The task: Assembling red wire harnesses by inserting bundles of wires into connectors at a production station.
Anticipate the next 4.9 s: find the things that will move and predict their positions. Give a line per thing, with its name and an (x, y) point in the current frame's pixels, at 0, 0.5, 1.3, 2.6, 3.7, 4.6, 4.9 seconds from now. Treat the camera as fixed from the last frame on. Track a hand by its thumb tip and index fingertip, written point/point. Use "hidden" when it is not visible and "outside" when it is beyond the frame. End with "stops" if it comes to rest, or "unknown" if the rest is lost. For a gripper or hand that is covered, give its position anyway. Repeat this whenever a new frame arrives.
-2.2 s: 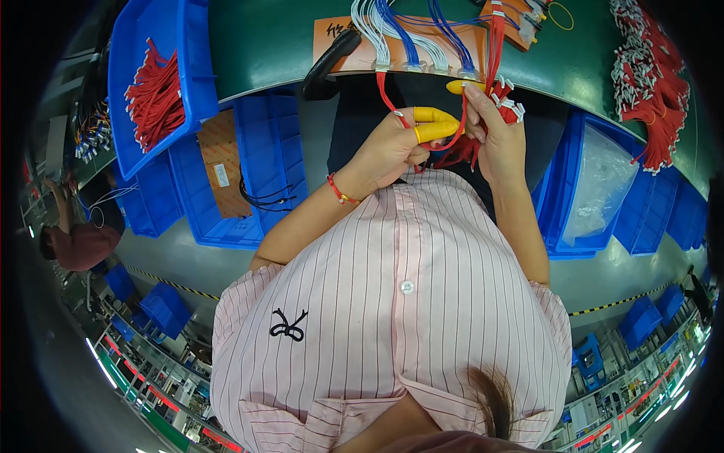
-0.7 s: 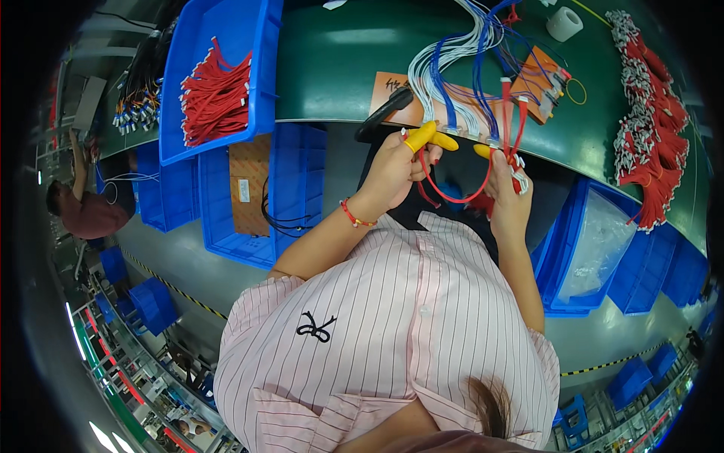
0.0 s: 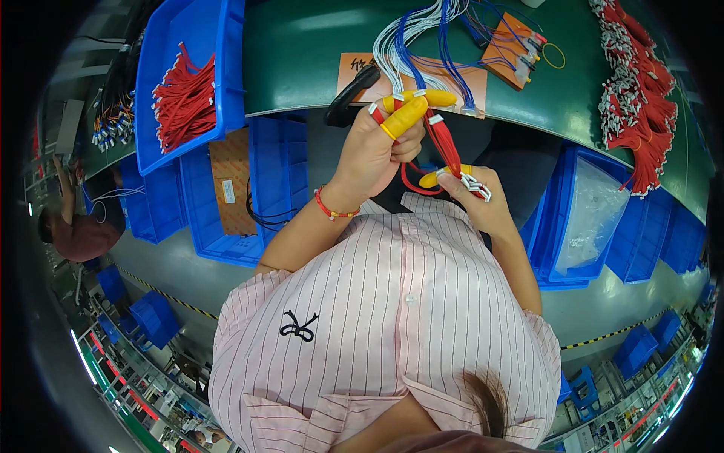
bundle of red wire harnesses: (468, 185) (516, 160) (496, 144) (491, 139) (502, 159) (499, 144) (499, 142)
small bunch of red wire harnesses: (382, 122) (358, 137) (373, 123) (380, 123) (375, 126) stops
red wire harness with white connectors: (445, 142) (433, 153) (430, 168) (432, 172) (432, 161) (433, 169) (433, 173)
left hand: (408, 105)/(433, 107) (371, 116)/(390, 117) (390, 111)/(407, 114) (394, 107)/(412, 120) (392, 114)/(409, 121) (387, 112)/(410, 113) (386, 116)/(408, 118)
right hand: (442, 178)/(436, 181) (502, 145)/(493, 160) (473, 127)/(466, 133) (474, 119)/(468, 136) (483, 141)/(474, 148) (476, 124)/(469, 134) (475, 122)/(474, 138)

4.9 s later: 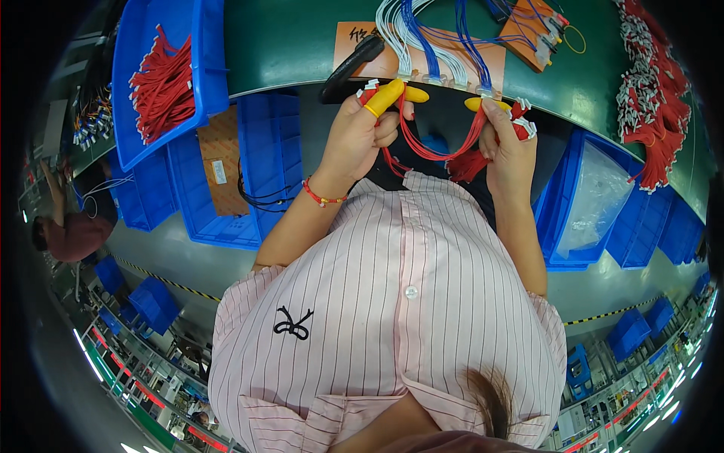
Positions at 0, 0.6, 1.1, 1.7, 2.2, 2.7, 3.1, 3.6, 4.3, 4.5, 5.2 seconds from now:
bundle of red wire harnesses: (515, 126) (495, 168) (519, 136) (474, 157) (531, 149) (509, 144) (507, 144) (514, 132) (513, 125) (517, 144) (509, 129)
small bunch of red wire harnesses: (371, 102) (376, 101) (369, 116) (410, 119) (364, 107) (375, 101) (375, 100) (371, 96) (374, 100) (373, 99) (380, 119)
red wire harness with white connectors: hidden hidden hidden hidden (450, 133) (430, 168) (429, 166) (430, 155) (433, 153) (436, 155) (439, 166)
left hand: (389, 92)/(414, 94) (392, 87)/(419, 102) (393, 97)/(412, 111) (442, 109)/(453, 96) (381, 88)/(405, 102) (393, 88)/(413, 101) (396, 89)/(415, 102) (392, 88)/(414, 93) (395, 87)/(415, 100) (395, 85)/(416, 102) (405, 109)/(425, 128)
right hand: (489, 103)/(487, 120) (479, 144)/(462, 140) (485, 112)/(479, 123) (465, 149)/(469, 116) (523, 128)/(511, 125) (480, 124)/(470, 137) (477, 119)/(469, 123) (486, 105)/(477, 111) (488, 101)/(484, 107) (488, 127)/(486, 131) (482, 109)/(471, 121)

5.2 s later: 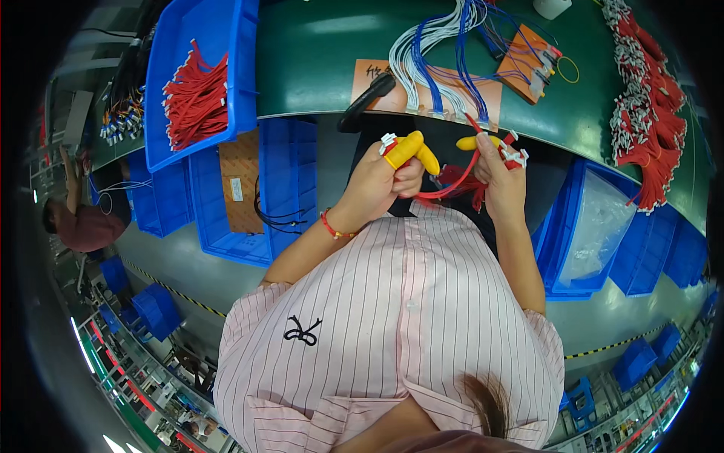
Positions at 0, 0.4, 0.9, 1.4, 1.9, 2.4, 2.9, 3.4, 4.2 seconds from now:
bundle of red wire harnesses: (507, 159) (472, 196) (518, 178) (518, 175) (512, 159) (512, 156) (509, 158) (506, 192) (479, 173)
small bunch of red wire harnesses: (390, 148) (415, 155) (366, 136) (386, 131) (384, 126) (384, 128) (385, 128) (386, 134) (415, 159)
red wire harness with white connectors: hidden hidden (443, 163) (448, 150) (440, 180) (440, 178) (440, 179) (444, 177) hidden
left hand: (412, 140)/(429, 158) (443, 153)/(458, 148) (382, 122)/(405, 129) (401, 122)/(419, 131) (404, 121)/(423, 123) (403, 123)/(423, 124) (405, 121)/(424, 125) (405, 123)/(423, 132) (450, 156)/(459, 139)
right hand: (482, 141)/(472, 152) (456, 174)/(459, 160) (493, 164)/(489, 170) (496, 170)/(490, 158) (483, 141)/(480, 151) (491, 136)/(483, 145) (493, 132)/(484, 144) (483, 180)/(475, 168) (472, 175)/(473, 155)

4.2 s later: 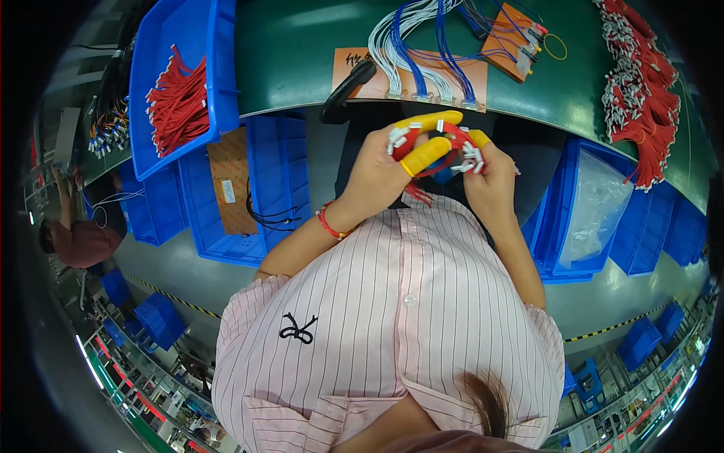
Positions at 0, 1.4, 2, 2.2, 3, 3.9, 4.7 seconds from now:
bundle of red wire harnesses: (469, 156) (502, 136) (508, 131) (506, 130) (493, 128) (494, 165) (526, 151)
small bunch of red wire harnesses: (400, 145) (368, 117) (368, 115) (368, 115) (376, 114) (389, 131) (359, 128)
red wire harness with white connectors: hidden hidden hidden hidden hidden (449, 133) (439, 148)
left hand: (436, 139)/(446, 122) (387, 112)/(407, 111) (387, 110)/(407, 110) (386, 110)/(407, 110) (393, 103)/(412, 117) (424, 127)/(432, 117) (375, 115)/(393, 122)
right hand: (462, 159)/(462, 139) (473, 127)/(470, 134) (478, 117)/(477, 130) (479, 117)/(476, 129) (471, 118)/(470, 131) (460, 145)/(454, 144) (503, 141)/(493, 144)

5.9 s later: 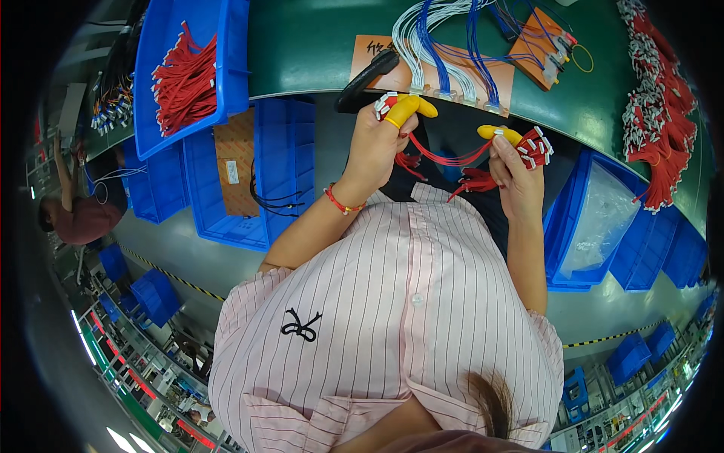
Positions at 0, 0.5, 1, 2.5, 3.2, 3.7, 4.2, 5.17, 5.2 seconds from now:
bundle of red wire harnesses: (526, 153) (525, 152) (524, 150) (519, 140) (502, 131) (489, 157) (532, 176) (544, 164) (545, 163)
small bunch of red wire harnesses: (386, 110) (386, 108) (386, 107) (378, 120) (396, 104) (423, 140) (440, 157) (385, 115) (389, 115)
left hand: (408, 103)/(423, 111) (407, 102)/(423, 108) (407, 102)/(423, 105) (396, 115)/(418, 120) (415, 91)/(433, 106) (454, 142)/(466, 132) (464, 155)/(471, 133) (406, 107)/(424, 117) (407, 107)/(425, 115)
right hand: (500, 139)/(494, 135) (498, 137)/(493, 139) (498, 133)/(493, 141) (498, 115)/(497, 137) (482, 116)/(471, 123) (474, 147)/(476, 143) (474, 164)/(479, 149) (522, 151)/(517, 156) (523, 151)/(517, 154)

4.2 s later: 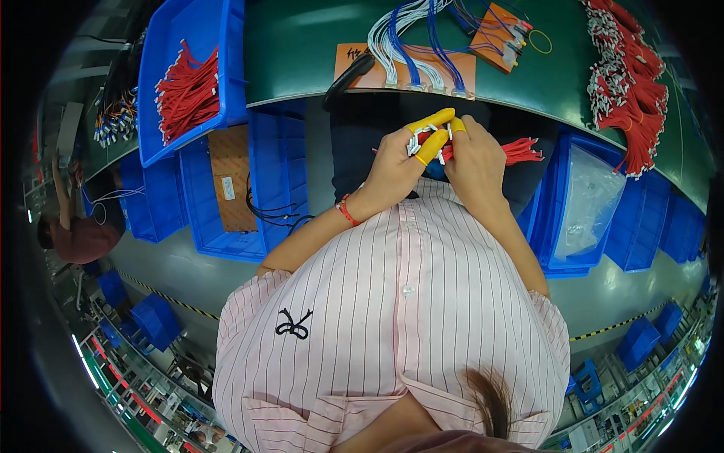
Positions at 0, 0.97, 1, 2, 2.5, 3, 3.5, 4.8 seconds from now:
bundle of red wire harnesses: (507, 153) (517, 142) (518, 141) (493, 132) (489, 124) (486, 122) (485, 123) (490, 120)
small bunch of red wire harnesses: (419, 143) (367, 110) (370, 111) (366, 107) (364, 107) (367, 109) (377, 106) (375, 104)
red wire harness with white connectors: hidden (447, 134) (448, 135) (430, 147) stops
left hand: (439, 138)/(445, 119) (384, 102)/(401, 109) (386, 102)/(402, 108) (386, 101)/(400, 100) (386, 99)/(402, 102) (387, 100)/(404, 104) (394, 94)/(413, 102) (396, 97)/(412, 110)
right hand: (451, 149)/(455, 134) (495, 133)/(491, 138) (496, 133)/(491, 137) (468, 117)/(463, 120) (465, 106)/(455, 116) (470, 103)/(460, 113) (463, 108)/(460, 122) (461, 107)/(458, 117)

